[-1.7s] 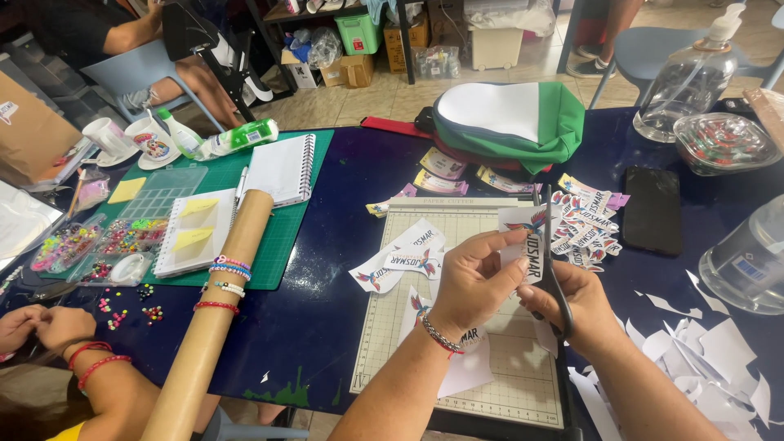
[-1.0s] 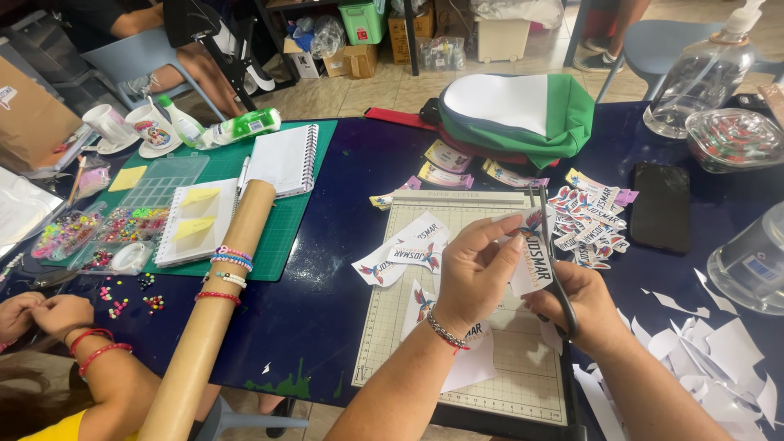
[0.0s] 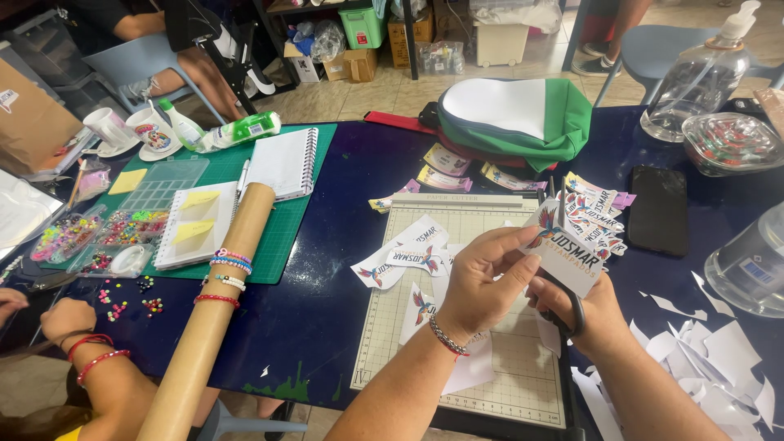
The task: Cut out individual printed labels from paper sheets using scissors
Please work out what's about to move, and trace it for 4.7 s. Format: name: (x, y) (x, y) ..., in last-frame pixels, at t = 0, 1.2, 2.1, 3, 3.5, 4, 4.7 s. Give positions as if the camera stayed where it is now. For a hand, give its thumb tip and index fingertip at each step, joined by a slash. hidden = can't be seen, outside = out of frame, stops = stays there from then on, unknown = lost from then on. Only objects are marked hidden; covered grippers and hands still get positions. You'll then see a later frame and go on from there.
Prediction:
black-handled scissors: (561, 282) (542, 271) (548, 266) (563, 255) (562, 253) (539, 269) (532, 272)
JOSMAR paper label: (564, 256) (513, 239) (514, 241) (529, 241) (525, 238) (488, 229) (479, 224)
left hand: (537, 262)/(536, 232) (509, 246)/(512, 228) (507, 247)/(513, 224) (520, 245)/(502, 247) (511, 234)/(485, 241) (473, 218)/(446, 224) (489, 229)/(454, 194)
right hand: (521, 278)/(535, 305) (538, 304)/(528, 310) (528, 296)/(521, 280) (545, 282)/(533, 274) (544, 279)/(534, 278) (521, 299)/(520, 293) (522, 308)/(517, 298)

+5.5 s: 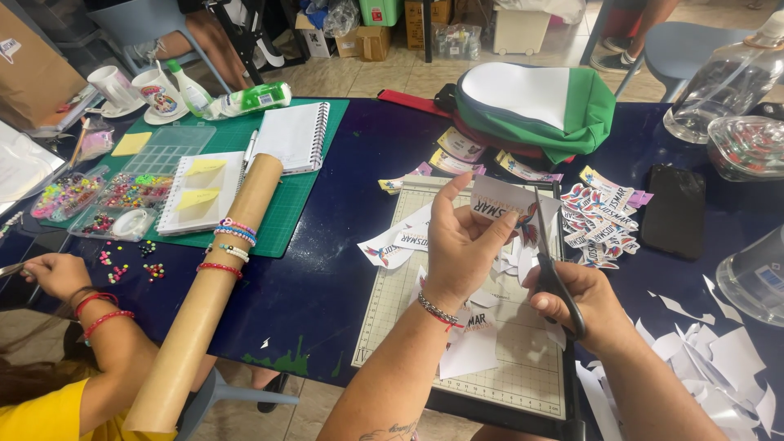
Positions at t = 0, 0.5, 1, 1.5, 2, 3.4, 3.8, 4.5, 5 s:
black-handled scissors: (546, 266) (549, 268) (554, 261) (556, 260) (556, 260) (564, 259) (564, 256) (547, 264) (545, 267)
JOSMAR paper label: (507, 207) (517, 213) (519, 214) (518, 220) (520, 222) (533, 215) (534, 210) (538, 202) (551, 211)
left hand: (512, 219)/(473, 179) (521, 231)/(485, 184) (527, 229)/(493, 184) (529, 230)/(505, 195) (532, 230)/(510, 199) (546, 245)/(533, 218) (538, 238)/(528, 216) (515, 218)/(505, 214) (523, 220)/(513, 215)
right hand: (530, 300)/(527, 286) (534, 300)/(524, 286) (535, 297)/(529, 288) (535, 290)/(536, 297) (531, 292)/(534, 292) (546, 287)/(533, 280) (547, 289)/(531, 276) (532, 298)/(522, 288) (534, 307)/(520, 287)

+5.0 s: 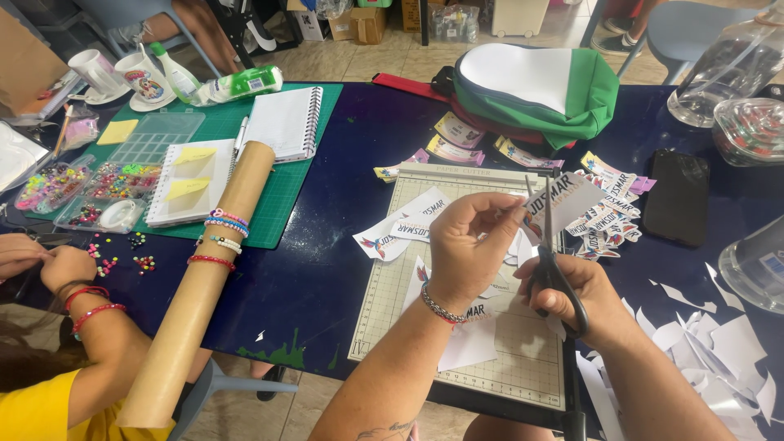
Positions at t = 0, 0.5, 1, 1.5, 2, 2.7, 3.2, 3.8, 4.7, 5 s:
black-handled scissors: (546, 257) (546, 256) (555, 253) (560, 248) (559, 246) (566, 248) (566, 251) (570, 246) (551, 253) (551, 253)
JOSMAR paper label: (554, 200) (557, 202) (559, 202) (549, 201) (549, 201) (558, 211) (527, 210) (529, 215) (517, 206) (517, 205)
left hand: (524, 209)/(513, 204) (525, 212)/(514, 205) (532, 219)/(518, 207) (540, 230)/(535, 214) (540, 228)/(536, 208) (547, 240)/(545, 217) (526, 222)/(509, 190) (524, 226)/(507, 188) (505, 210)/(480, 184) (504, 206)/(476, 181)
right hand: (535, 299)/(519, 278) (534, 298)/(519, 279) (541, 292)/(527, 277) (541, 283)/(535, 287) (534, 282)/(535, 284) (535, 276)/(536, 274) (567, 293)/(530, 267) (549, 284)/(534, 254) (537, 292)/(527, 270) (536, 293)/(528, 273)

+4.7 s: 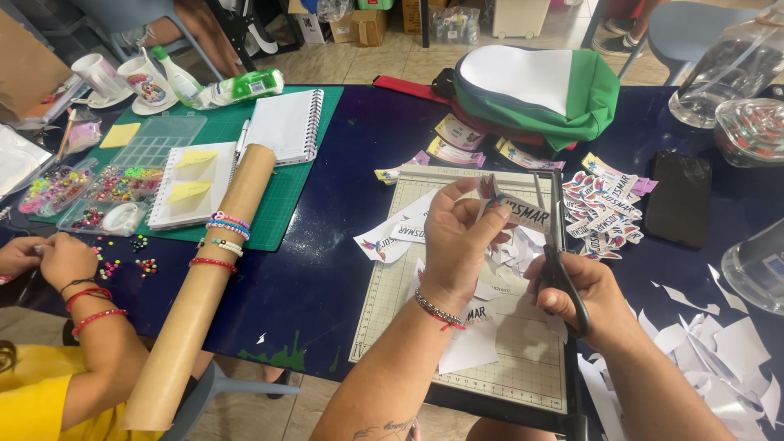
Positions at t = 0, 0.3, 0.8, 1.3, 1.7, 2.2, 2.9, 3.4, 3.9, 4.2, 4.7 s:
JOSMAR paper label: (517, 208) (517, 207) (527, 207) (522, 206) (511, 205) (507, 210) (515, 224) (516, 222) (518, 222) (526, 234) (535, 244)
left hand: (505, 212)/(480, 186) (504, 209)/(476, 183) (514, 214)/(487, 188) (507, 209)/(480, 186) (496, 202)/(467, 182) (498, 204)/(487, 195) (514, 217)/(504, 202) (516, 214)/(508, 200) (515, 215)/(504, 202) (529, 224)/(518, 208) (533, 231)/(524, 214)
right hand: (537, 294)/(528, 273) (536, 296)/(528, 275) (542, 284)/(534, 271) (538, 289)/(533, 273) (531, 295)/(528, 281) (536, 298)/(522, 275) (530, 314)/(521, 287) (521, 307)/(520, 284) (522, 304)/(523, 283) (526, 304)/(523, 289) (528, 301)/(528, 294)

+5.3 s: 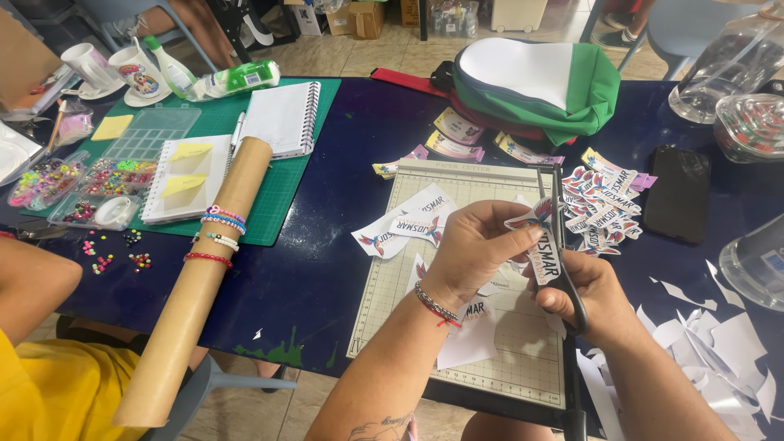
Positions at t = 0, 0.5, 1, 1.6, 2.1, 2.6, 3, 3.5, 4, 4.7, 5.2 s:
black-handled scissors: (559, 258) (554, 254) (560, 256) (557, 252) (555, 250) (555, 251) (554, 253) (540, 270) (519, 394) (615, 252) (622, 253)
JOSMAR paper label: (543, 244) (537, 245) (544, 250) (571, 253) (574, 250) (573, 248) (577, 248) (489, 211) hidden hidden hidden
left hand: (539, 233)/(530, 216) (539, 225)/(534, 217) (542, 227)/(535, 221) (547, 235)/(537, 235) (537, 214)/(532, 217) (536, 218)/(532, 217) (536, 218)/(532, 218) (457, 207)/(451, 202) (518, 219)/(495, 177) (466, 300)/(444, 295) (450, 341)/(441, 287)
right hand: (530, 293)/(536, 284) (532, 292)/(536, 286) (530, 295)/(537, 286) (527, 292)/(536, 289) (527, 294)/(525, 277) (530, 293)/(527, 275) (529, 293)/(537, 283) (567, 311)/(507, 299) outside/(508, 438) (639, 291)/(569, 273) (645, 290)/(573, 271)

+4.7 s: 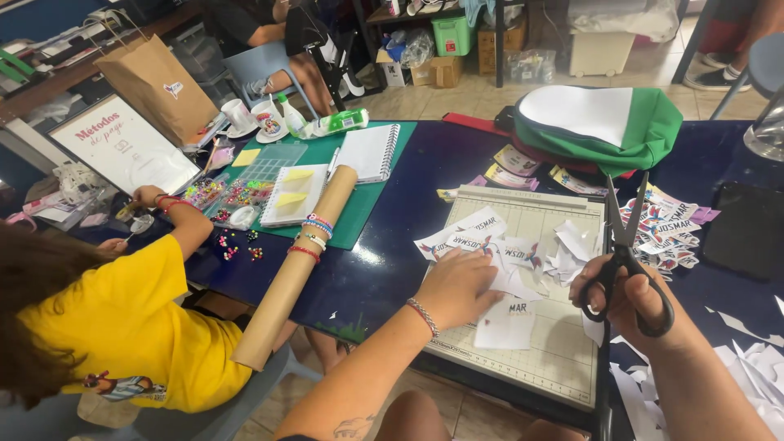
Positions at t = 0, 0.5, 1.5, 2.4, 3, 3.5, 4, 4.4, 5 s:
black-handled scissors: (622, 252) (630, 254) (581, 291) (609, 260) (595, 257) stops
JOSMAR paper label with wide margin: hidden hidden (466, 231) (585, 212) (591, 200) (595, 202) (593, 201) (600, 209) (598, 209)
JOSMAR paper piece with bird logo: (503, 316) (512, 316) (475, 322) hidden hidden hidden hidden hidden hidden
left hand: (502, 295)/(484, 292) (485, 325)/(482, 283) (455, 243)/(456, 213) (552, 211)/(545, 193) (561, 217)/(550, 214) (565, 220)/(553, 218) (561, 217)/(555, 213) (568, 225)/(562, 217) (560, 219)/(555, 212)
right hand: (637, 281)/(587, 272) (643, 281)/(592, 271) (608, 321)/(545, 312) (584, 287)/(572, 269) (577, 284)/(561, 272) (578, 281)/(567, 275) (575, 288)/(568, 280) (586, 285)/(567, 271) (580, 284)/(567, 285)

